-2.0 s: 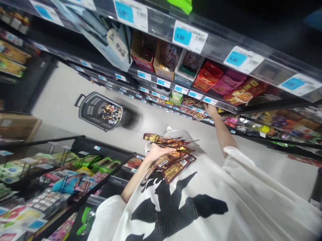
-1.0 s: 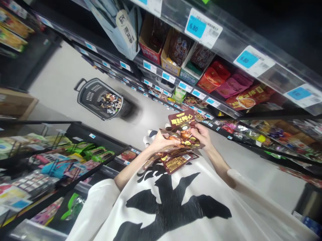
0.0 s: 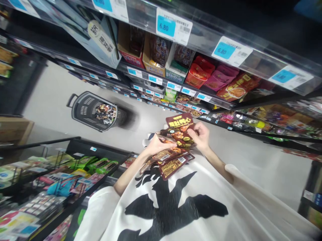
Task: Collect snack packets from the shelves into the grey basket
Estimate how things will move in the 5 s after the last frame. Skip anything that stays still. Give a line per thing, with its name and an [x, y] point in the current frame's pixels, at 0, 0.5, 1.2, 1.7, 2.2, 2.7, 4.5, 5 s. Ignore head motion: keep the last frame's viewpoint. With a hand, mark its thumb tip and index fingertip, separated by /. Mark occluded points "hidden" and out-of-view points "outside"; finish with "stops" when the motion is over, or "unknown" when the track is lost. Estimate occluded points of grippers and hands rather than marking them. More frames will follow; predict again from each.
stack of brown snack packets with yellow lettering: [181, 129] [197, 133] [187, 131] [193, 129] [184, 127] [183, 131] [196, 114] [184, 124]
left hand: [177, 146]/[176, 138] [173, 144]/[171, 139] [173, 146]/[171, 142] [174, 149]/[175, 129] [172, 144]/[171, 138] [173, 143]/[172, 132] [175, 146]/[176, 131] [176, 144]/[174, 140]
right hand: [188, 128]/[196, 133] [196, 135]/[199, 128] [196, 129]/[192, 127] [193, 130]/[193, 123] [192, 116]/[185, 116] [185, 129]/[175, 125] [195, 117]/[196, 105] [182, 133]/[175, 128]

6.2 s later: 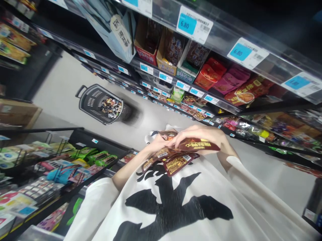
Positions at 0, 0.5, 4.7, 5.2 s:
stack of brown snack packets with yellow lettering: [196, 144] [180, 140] [172, 128] [171, 129]
left hand: [178, 142]/[175, 138] [156, 115]/[158, 116] unknown
right hand: [198, 161]/[179, 148] [183, 148]/[171, 141] [171, 142]/[163, 122] unknown

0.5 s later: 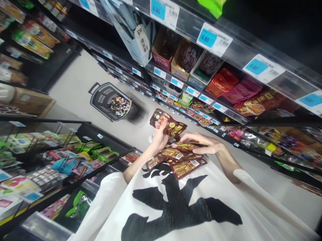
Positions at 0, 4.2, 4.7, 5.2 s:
stack of brown snack packets with yellow lettering: [189, 145] [181, 132] [180, 133] [178, 134]
right hand: [191, 153]/[179, 145] [178, 146]/[172, 126] unknown

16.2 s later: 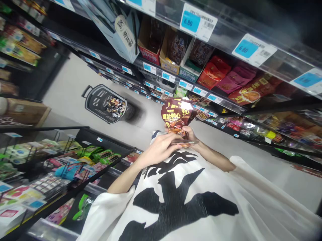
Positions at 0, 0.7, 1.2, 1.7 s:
bunch of brown snack packets: [175, 141] [155, 129] [165, 139] [171, 147]
stack of brown snack packets with yellow lettering: [178, 116] [195, 108] [197, 106] [181, 126]
left hand: [182, 146]/[184, 139] [154, 132]/[153, 117] [159, 143]/[167, 131] [171, 145]/[173, 143]
right hand: [181, 127]/[171, 128] [194, 115]/[177, 113] [198, 116]/[184, 112] [181, 146]/[177, 140]

